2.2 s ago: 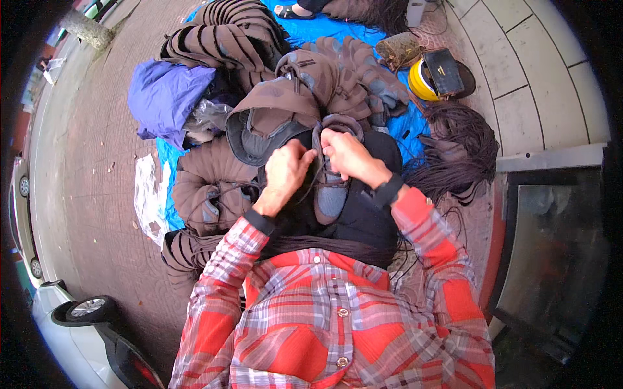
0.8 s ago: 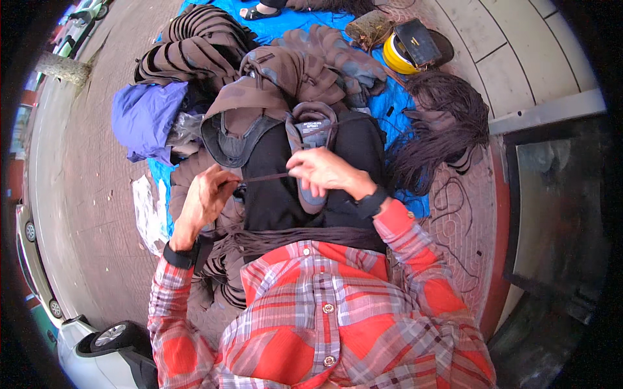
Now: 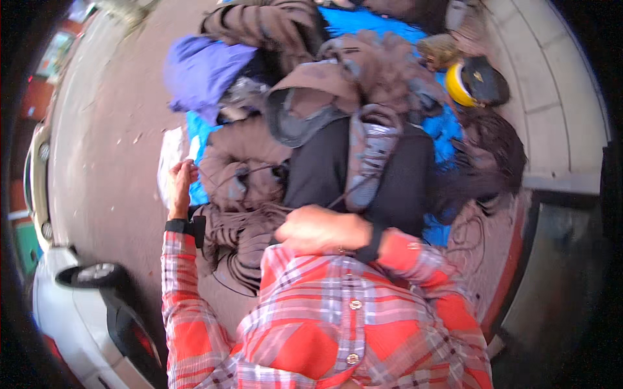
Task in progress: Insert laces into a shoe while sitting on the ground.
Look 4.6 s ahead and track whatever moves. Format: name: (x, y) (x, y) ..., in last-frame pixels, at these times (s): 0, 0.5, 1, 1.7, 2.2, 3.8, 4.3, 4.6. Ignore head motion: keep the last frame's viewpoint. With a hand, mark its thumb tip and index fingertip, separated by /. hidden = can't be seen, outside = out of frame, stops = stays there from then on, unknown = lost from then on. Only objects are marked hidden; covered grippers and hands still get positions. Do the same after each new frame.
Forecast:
brown and grey shoe upper: (371, 158) (374, 158) (378, 147) (377, 145) (374, 163) (377, 153) (376, 158) (378, 153)
dark brown shoelace: (355, 187) (356, 177) (363, 166) (363, 160) (376, 166) (382, 173) (382, 167) (388, 161)
left hand: (188, 160)/(194, 161) (350, 167)/(349, 163) (356, 166)/(351, 166) (354, 164)/(354, 161) (353, 174)/(352, 169) (382, 180)/(381, 163) (379, 162)/(381, 157) (382, 162)/(381, 156)
right hand: (287, 246)/(294, 240) (372, 174)/(371, 163) (371, 177)/(366, 160) (379, 155)/(379, 149) (410, 130)/(402, 124) (394, 171)/(396, 168) (396, 163)/(399, 156) (399, 166)/(400, 158)

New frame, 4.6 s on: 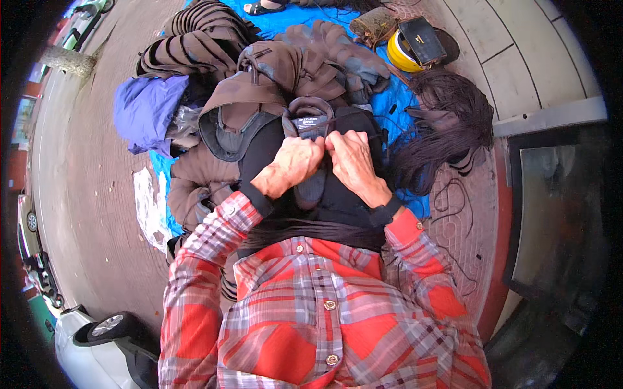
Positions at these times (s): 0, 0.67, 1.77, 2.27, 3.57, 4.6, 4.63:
dark brown shoelace: (323, 151) (300, 153) (301, 161) (305, 157) (312, 149) (298, 149) (301, 149)
left hand: (319, 153)/(316, 148) (196, 160)/(198, 163) (288, 149)/(286, 149) (295, 145)/(289, 145) (283, 163)/(283, 157) (126, 111)/(153, 107) (157, 119)/(177, 116)
right hand: (336, 152)/(333, 144) (336, 176)/(340, 168) (307, 151)/(303, 137) (308, 147)/(303, 141) (429, 84)/(426, 82) (380, 91)/(373, 79) (364, 105)/(358, 96)

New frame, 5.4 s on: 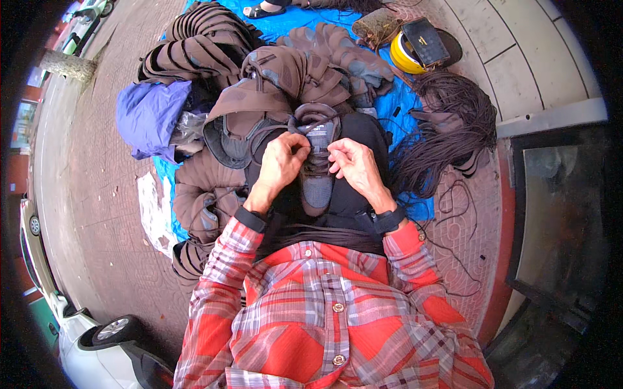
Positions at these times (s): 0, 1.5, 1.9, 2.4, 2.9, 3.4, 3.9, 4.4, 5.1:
brown and grey shoe upper: (316, 159) (316, 158) (317, 161) (316, 160) (315, 160) (315, 160) (320, 159) (312, 143) (316, 145)
dark brown shoelace: (316, 159) (314, 143) (314, 146) (319, 154) (317, 161) (318, 160) (323, 156) (391, 163) (339, 155)
left hand: (309, 152)/(308, 148) (310, 148)/(310, 131) (311, 152)/(306, 132) (295, 157)/(304, 141) (301, 157)/(306, 149) (304, 153)/(306, 149) (312, 147)/(305, 143) (373, 168)/(369, 163) (336, 175)/(337, 167)
right hand: (335, 151)/(329, 149) (325, 148)/(324, 133) (337, 148)/(331, 130) (416, 163)/(413, 152) (325, 152)/(332, 147) (327, 148)/(340, 149) (350, 148)/(365, 154) (466, 166)/(462, 160) (347, 147)/(347, 145)

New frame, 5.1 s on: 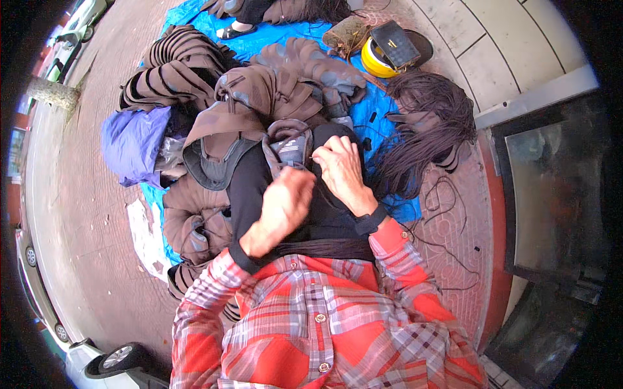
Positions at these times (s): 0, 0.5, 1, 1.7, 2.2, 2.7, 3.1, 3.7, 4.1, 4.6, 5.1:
brown and grey shoe upper: (290, 160) (295, 174) stops
dark brown shoelace: (313, 167) (308, 174) (306, 174) (293, 167) (286, 170) (297, 159) (279, 170) (278, 170) (295, 143) (300, 166) (295, 162)
left hand: (312, 187)/(313, 180) (300, 157)/(301, 150) (299, 156)/(303, 151) (257, 146)/(260, 147) (226, 107)/(244, 114) (293, 120)/(297, 129) (269, 113)/(273, 108) (278, 131)/(290, 123) (284, 137)/(300, 141) (306, 152)/(314, 155) (287, 134)/(291, 133)
right hand: (321, 158)/(320, 157) (317, 167)/(318, 160) (319, 160)/(315, 142) (323, 173)/(328, 170) (265, 133)/(276, 138) (317, 81)/(320, 87) (273, 103)/(272, 88) (256, 105)/(252, 97) (329, 67)/(329, 55) (318, 153)/(320, 145) (301, 140)/(291, 118)

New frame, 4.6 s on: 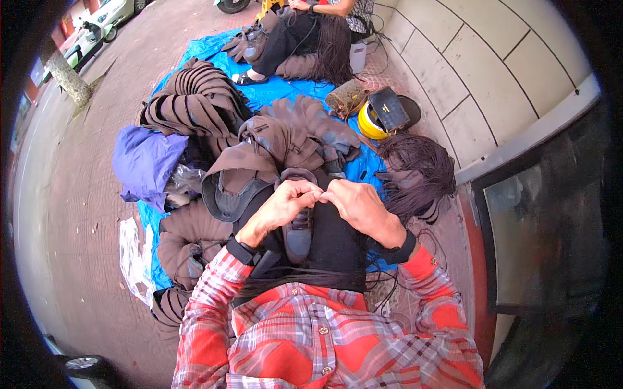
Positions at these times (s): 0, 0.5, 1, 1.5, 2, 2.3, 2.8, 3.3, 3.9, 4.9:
brown and grey shoe upper: (299, 218) (299, 218) (299, 218) (299, 218) (299, 218) (299, 218) (298, 213) (295, 212) (322, 223) (322, 223)
dark brown shoelace: (307, 206) (301, 203) (303, 207) (304, 206) (308, 206) (309, 206) (294, 212) (294, 212) hidden hidden
brown and grey shoe upper: hidden hidden hidden hidden hidden hidden hidden hidden (226, 208) (286, 215)
left hand: (317, 193)/(322, 196) (300, 178)/(303, 178) (299, 178)/(304, 185) (311, 193)/(310, 194) (312, 192)/(313, 194) (314, 191)/(316, 197) (283, 211)/(292, 187) (270, 163)/(267, 158) (234, 180)/(249, 144) (266, 193)/(264, 194)
right hand: (327, 194)/(328, 188) (312, 183)/(305, 165) (312, 198)/(311, 186) (322, 183)/(319, 178) (318, 190)/(321, 183) (318, 195)/(325, 185) (309, 171)/(315, 162) (294, 183)/(299, 170) (253, 202)/(252, 183) (302, 173)/(293, 177)

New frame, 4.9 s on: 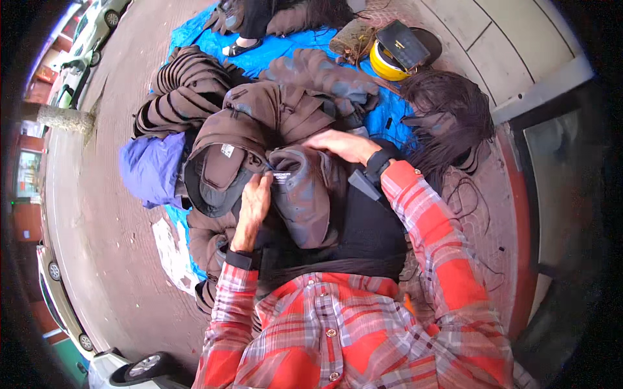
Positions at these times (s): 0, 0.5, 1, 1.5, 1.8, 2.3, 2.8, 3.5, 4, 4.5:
brown and grey shoe upper: (300, 194) (296, 196) (280, 196) (313, 202) (310, 195) (310, 198) (315, 197) (311, 195) (306, 200) (306, 200)
dark brown shoelace: hidden hidden hidden hidden hidden hidden hidden hidden (297, 253) (324, 224)
left hand: (271, 177)/(271, 175) (264, 173)/(277, 172) (247, 161)/(260, 165) (286, 182)/(279, 171) (282, 182)/(277, 162) (285, 204)/(273, 183) (309, 208)/(279, 190) (285, 175)/(288, 158) (249, 270)/(249, 262) (227, 290)/(234, 284)
right hand: (310, 143)/(302, 148) (319, 155)/(303, 153) (316, 159)/(306, 154) (308, 166)/(296, 160) (307, 168)/(293, 160) (300, 167)/(299, 147) (281, 174)/(270, 162) (338, 255)/(338, 249) (354, 246)/(348, 242) (415, 171)/(410, 171)

